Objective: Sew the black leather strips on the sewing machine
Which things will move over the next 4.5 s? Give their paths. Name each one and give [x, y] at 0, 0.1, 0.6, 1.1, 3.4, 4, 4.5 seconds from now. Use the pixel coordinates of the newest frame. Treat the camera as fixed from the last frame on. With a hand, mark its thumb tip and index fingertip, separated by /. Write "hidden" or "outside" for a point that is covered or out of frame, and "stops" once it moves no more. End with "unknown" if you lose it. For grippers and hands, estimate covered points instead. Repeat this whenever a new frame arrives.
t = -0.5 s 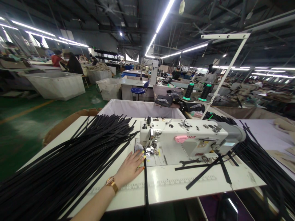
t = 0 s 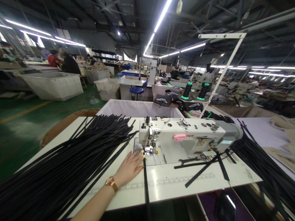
long black leather strip: [147, 187] [147, 186] [146, 177] [145, 164] hidden hidden hidden
small metal thread snips: hidden hidden [161, 188] [158, 180] stops
left hand: [143, 166]/[146, 156] [143, 166]/[146, 156] [143, 166]/[146, 156] [143, 166]/[146, 156] [140, 144]/[143, 144] [144, 144]/[146, 142] unknown

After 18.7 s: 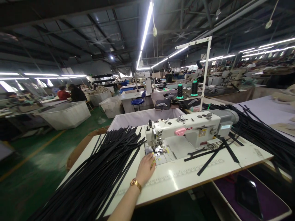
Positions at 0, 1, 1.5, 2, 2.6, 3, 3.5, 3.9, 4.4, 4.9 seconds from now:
short black leather strip: [197, 156] [197, 156] [197, 156] [197, 156] [197, 156] [200, 160] [177, 167] [158, 173] [159, 170] [158, 169]

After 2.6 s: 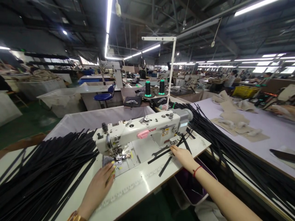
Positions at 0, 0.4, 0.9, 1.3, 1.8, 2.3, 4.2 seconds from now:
short black leather strip: [159, 155] [162, 159] [138, 173] [114, 187] [115, 182] [115, 181] [113, 177]
small metal thread snips: hidden hidden hidden [119, 185] [120, 178] [120, 178] [123, 182]
left hand: [114, 176]/[116, 168] [112, 175]/[115, 167] [108, 174]/[113, 166] [106, 173]/[111, 165] [110, 172]/[114, 164] [110, 173]/[115, 164] [101, 155]/[100, 159]
right hand: [177, 152]/[170, 148] [175, 154]/[170, 156] unknown

